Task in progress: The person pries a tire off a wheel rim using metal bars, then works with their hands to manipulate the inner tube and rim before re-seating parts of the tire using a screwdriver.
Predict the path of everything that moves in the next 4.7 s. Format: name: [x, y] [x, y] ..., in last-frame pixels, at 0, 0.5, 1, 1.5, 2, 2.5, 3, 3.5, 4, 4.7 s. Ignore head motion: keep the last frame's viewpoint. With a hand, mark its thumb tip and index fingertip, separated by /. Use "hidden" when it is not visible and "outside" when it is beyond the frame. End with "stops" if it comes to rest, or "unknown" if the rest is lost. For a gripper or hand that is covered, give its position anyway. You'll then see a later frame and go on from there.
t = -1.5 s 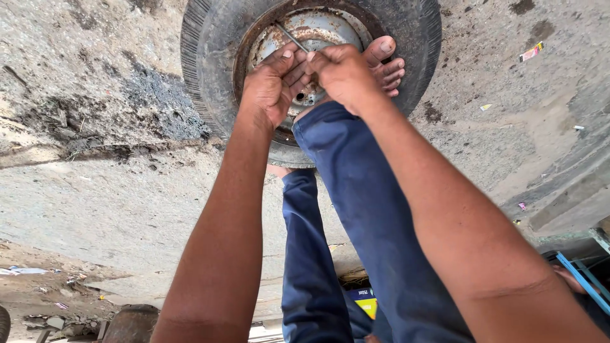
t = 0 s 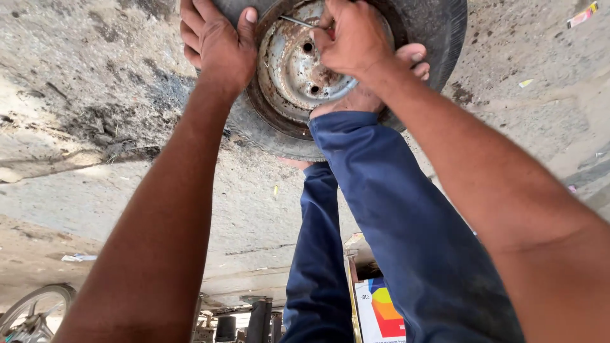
left hand: [249, 12]/outside [244, 25]/outside [242, 20]/outside [240, 24]/outside [232, 19]/outside [233, 21]/outside [234, 18]/outside [232, 18]/outside [230, 19]/outside [244, 14]/outside
right hand: [317, 34]/[325, 24] [329, 33]/[346, 21] [348, 12]/[346, 40] [345, 22]/[342, 50] [340, 20]/[345, 40] [343, 32]/[344, 45] [346, 19]/[341, 41] [343, 18]/[340, 35] [330, 44]/[333, 27] [323, 42]/[348, 28]

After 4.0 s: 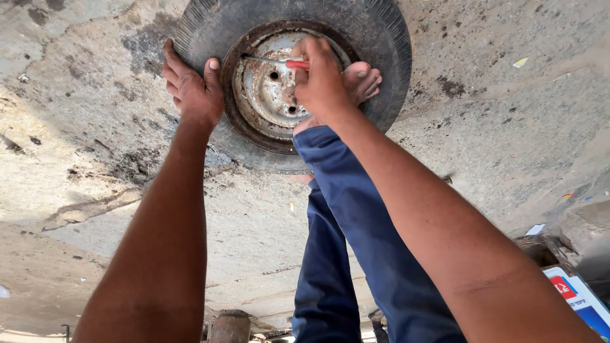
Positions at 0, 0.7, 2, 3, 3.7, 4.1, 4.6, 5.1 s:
red-handled screwdriver: [286, 63] [292, 50] [274, 76] hidden hidden hidden hidden hidden
black tire on rusty rim: [293, 71] [293, 71] [290, 68] [278, 62] [269, 58] [254, 67] [255, 77] [259, 77]
left hand: [215, 60]/[163, 40] [227, 54]/[175, 31] [190, 28]/[189, 32] [221, 69]/[220, 59] [248, 91]/[245, 78] [237, 106]/[230, 83] [247, 120]/[238, 97] [238, 116]/[233, 93]
right hand: [299, 68]/[299, 54] [296, 67]/[317, 52] [277, 97]/[292, 106] [262, 52]/[268, 45] [247, 40]/[252, 38] [221, 63]/[213, 52] [200, 73]/[199, 65] [199, 69]/[200, 59]

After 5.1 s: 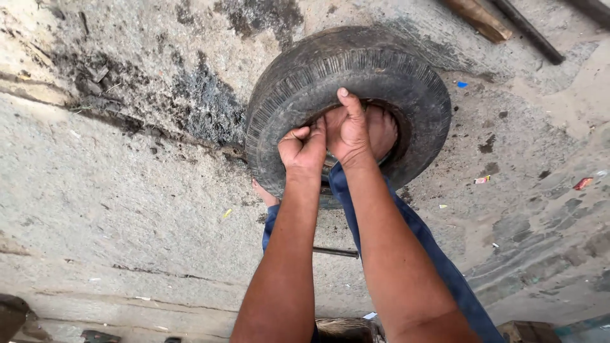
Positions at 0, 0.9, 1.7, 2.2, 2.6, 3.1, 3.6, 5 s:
black tire on rusty rim: [348, 118] [341, 110] [350, 109] [355, 111] [351, 112] [357, 109] [355, 112] [352, 119]
left hand: [302, 129]/[299, 104] [303, 126]/[301, 104] [306, 128]/[309, 103] [306, 124]/[307, 102] [305, 133]/[306, 110] [311, 126]/[310, 104] [309, 127]/[309, 106] [309, 130]/[311, 112]
right hand: [344, 96]/[327, 78] [323, 115]/[341, 106] [360, 81]/[332, 76] [355, 90]/[335, 73] [349, 86]/[335, 78] [352, 104]/[342, 85] [340, 111]/[342, 96] [343, 111]/[342, 112]

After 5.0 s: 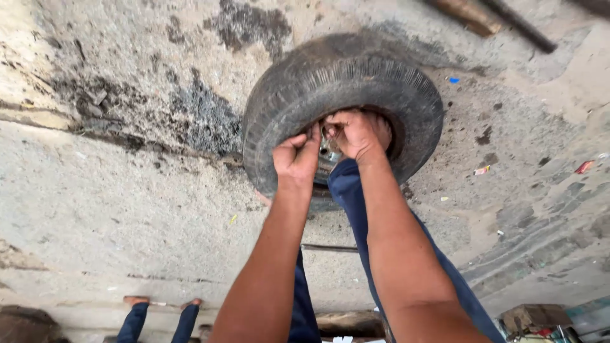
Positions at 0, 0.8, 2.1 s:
black tire on rusty rim: [342, 122] [329, 116] [339, 119]
right hand: [332, 116]/[331, 117] [312, 130]/[313, 121] [346, 138]/[348, 131]

